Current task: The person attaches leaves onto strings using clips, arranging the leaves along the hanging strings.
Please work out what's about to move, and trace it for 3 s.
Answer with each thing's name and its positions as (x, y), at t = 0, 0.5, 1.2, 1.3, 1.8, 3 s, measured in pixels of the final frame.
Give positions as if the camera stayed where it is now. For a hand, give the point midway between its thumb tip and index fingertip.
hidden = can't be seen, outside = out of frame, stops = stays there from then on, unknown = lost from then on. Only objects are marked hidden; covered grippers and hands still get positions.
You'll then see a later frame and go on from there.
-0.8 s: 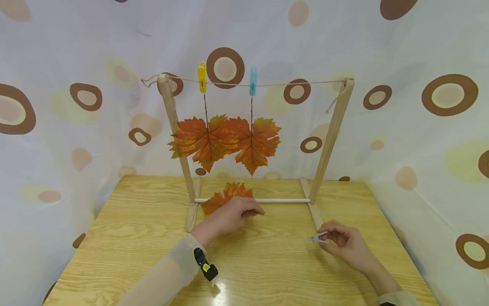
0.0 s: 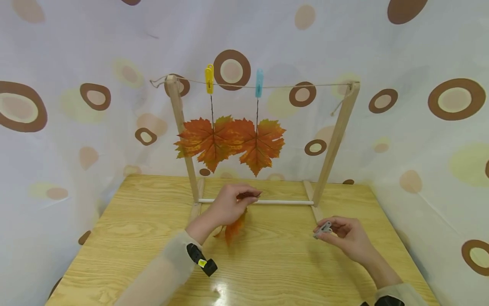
orange maple leaf: (235, 225) (252, 219) (271, 199) (276, 194) (288, 180) (302, 159)
gray clothespin: (323, 229) (325, 214) (334, 179) (342, 169) (361, 131) (340, 55)
left hand: (265, 195) (266, 181) (287, 161) (291, 156) (303, 140) (316, 115)
right hand: (321, 228) (321, 208) (333, 176) (340, 165) (361, 126) (340, 48)

